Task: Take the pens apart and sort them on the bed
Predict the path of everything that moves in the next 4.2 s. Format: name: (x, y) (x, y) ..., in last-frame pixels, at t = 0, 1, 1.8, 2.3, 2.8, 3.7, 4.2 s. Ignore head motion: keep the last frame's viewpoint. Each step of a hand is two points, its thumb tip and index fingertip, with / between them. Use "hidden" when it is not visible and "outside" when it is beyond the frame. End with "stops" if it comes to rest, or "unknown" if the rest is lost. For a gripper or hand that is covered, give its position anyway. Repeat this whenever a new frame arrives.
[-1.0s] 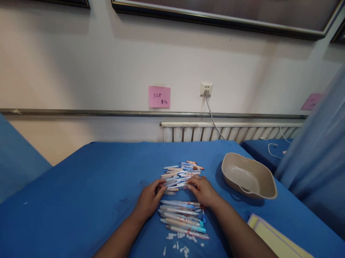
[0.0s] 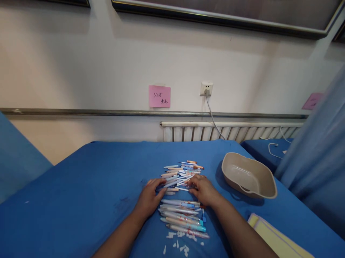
white pen: (177, 201) (177, 190) (177, 192) (176, 193) (176, 192) (169, 190) hidden
left hand: (166, 189)/(168, 183) (170, 191)/(171, 194) (172, 193)/(175, 197) (172, 192)/(174, 192) (170, 192)/(172, 181) (165, 187)/(166, 181) (168, 189)/(169, 184)
right hand: (190, 191)/(187, 186) (184, 193)/(182, 195) (182, 195)/(180, 196) (181, 196)/(180, 196) (182, 195)/(181, 196) (191, 188)/(190, 189) (190, 189)/(187, 189)

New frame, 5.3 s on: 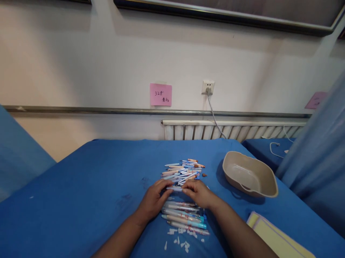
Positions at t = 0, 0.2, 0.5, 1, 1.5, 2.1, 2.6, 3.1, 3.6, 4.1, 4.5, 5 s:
white pen with orange print: (180, 204) (180, 204) (180, 204) (180, 204) (180, 204) (180, 204) (180, 204) (179, 204) (178, 192) (177, 190) (175, 190) (178, 189)
left hand: (172, 190)/(175, 185) (172, 190)/(174, 186) (170, 185)/(171, 189) (173, 192)/(175, 179) (170, 188)/(175, 183) (166, 184)/(167, 180) (172, 190)/(174, 192) (168, 185)/(170, 184) (174, 195)/(177, 192) (173, 189)/(175, 182) (174, 193)/(175, 179) (174, 192)/(178, 189)
right hand: (183, 191)/(181, 193) (183, 191)/(182, 194) (183, 193)/(180, 194) (184, 193)/(183, 191) (184, 193)/(184, 191) (192, 189)/(191, 186) (187, 191)/(186, 189) (185, 201)/(181, 197) (188, 194)/(183, 191) (183, 193)/(181, 193) (183, 192)/(182, 191) (185, 190)/(183, 190)

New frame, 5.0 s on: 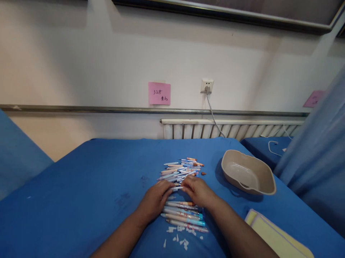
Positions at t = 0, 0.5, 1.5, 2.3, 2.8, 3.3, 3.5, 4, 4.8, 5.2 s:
pale blue patterned pen: (180, 204) (180, 204) (176, 202) (175, 189) (175, 189) (171, 186) hidden hidden hidden hidden
left hand: (172, 191)/(177, 187) (172, 191)/(175, 184) (168, 186)/(170, 183) (172, 191)/(175, 192) (169, 187)/(172, 179) (166, 184)/(169, 180) (165, 185)/(168, 178) (170, 190)/(172, 182) (171, 192)/(175, 187) (168, 186)/(171, 184)
right hand: (184, 189)/(182, 189) (182, 190)/(184, 189) (185, 203)/(182, 201) (183, 191)/(183, 195) (183, 190)/(183, 192) (188, 187)/(188, 187) (194, 185)/(194, 186) (184, 190)/(184, 190) (190, 192)/(189, 187) (188, 205)/(183, 203)

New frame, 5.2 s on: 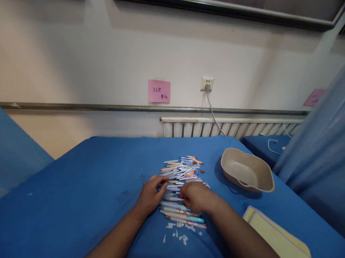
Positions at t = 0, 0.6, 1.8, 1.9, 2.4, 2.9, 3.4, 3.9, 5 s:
white pen with brown print: (176, 199) (177, 190) (178, 188) (177, 188) (171, 188) hidden hidden hidden hidden
translucent white pen: (179, 204) (179, 204) (179, 204) (179, 204) (179, 204) (179, 204) (179, 204) (179, 204) (177, 192)
left hand: (167, 184)/(170, 182) (172, 187)/(173, 193) (172, 188)/(176, 180) (175, 193)/(177, 176) (166, 181)/(167, 176) (172, 187)/(173, 180) (173, 194)/(177, 186) (174, 196)/(177, 189) (175, 192)/(178, 190)
right hand: (187, 202)/(183, 200) (182, 192)/(183, 192) (184, 190)/(184, 190) (184, 190)/(184, 190) (191, 183)/(192, 183) (187, 189)/(190, 190) (191, 185)/(191, 186) (194, 179)/(194, 181) (181, 195)/(182, 198)

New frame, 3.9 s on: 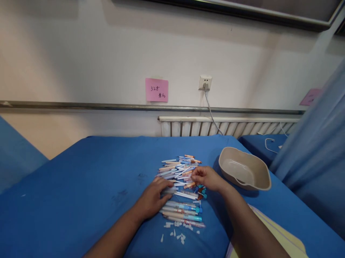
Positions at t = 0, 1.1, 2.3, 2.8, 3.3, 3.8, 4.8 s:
translucent white pen: (180, 204) (176, 191) (175, 191) (171, 191) hidden hidden hidden
left hand: (172, 195)/(175, 188) (172, 191)/(176, 190) (170, 188)/(175, 182) (165, 185)/(170, 177) (173, 190)/(177, 181) (172, 199)/(177, 189) (169, 195)/(173, 187)
right hand: (192, 179)/(192, 180) (178, 195)/(180, 198) (179, 191)/(180, 191) (183, 189)/(183, 188) (181, 192)/(183, 191) (194, 192)/(191, 189) (188, 199)/(185, 199)

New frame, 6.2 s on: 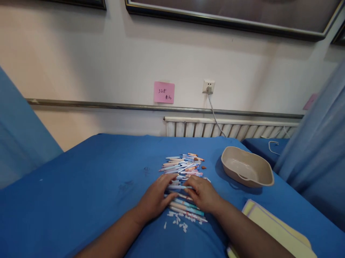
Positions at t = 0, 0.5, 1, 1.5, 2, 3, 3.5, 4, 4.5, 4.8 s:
blue patterned pen: (180, 187) (173, 181) hidden hidden hidden hidden hidden hidden hidden hidden
white patterned pen: hidden (184, 195) (184, 195) (184, 195) (184, 195) (181, 191) (179, 190) (181, 189) stops
left hand: (176, 192)/(179, 178) (169, 183)/(171, 177) (177, 188)/(179, 191) (176, 188)/(178, 189) (173, 184)/(175, 186) (179, 195)/(183, 193) (177, 192)/(180, 181) (176, 189)/(179, 187) (177, 192)/(183, 185) (179, 196)/(183, 180)
right hand: (186, 191)/(184, 189) (192, 183)/(189, 180) (187, 183)/(188, 184) (195, 175)/(196, 180) (196, 186)/(192, 185) (186, 191)/(188, 198) (186, 194)/(188, 199) (187, 192)/(189, 197) (186, 194)/(186, 196) (186, 194)/(185, 194)

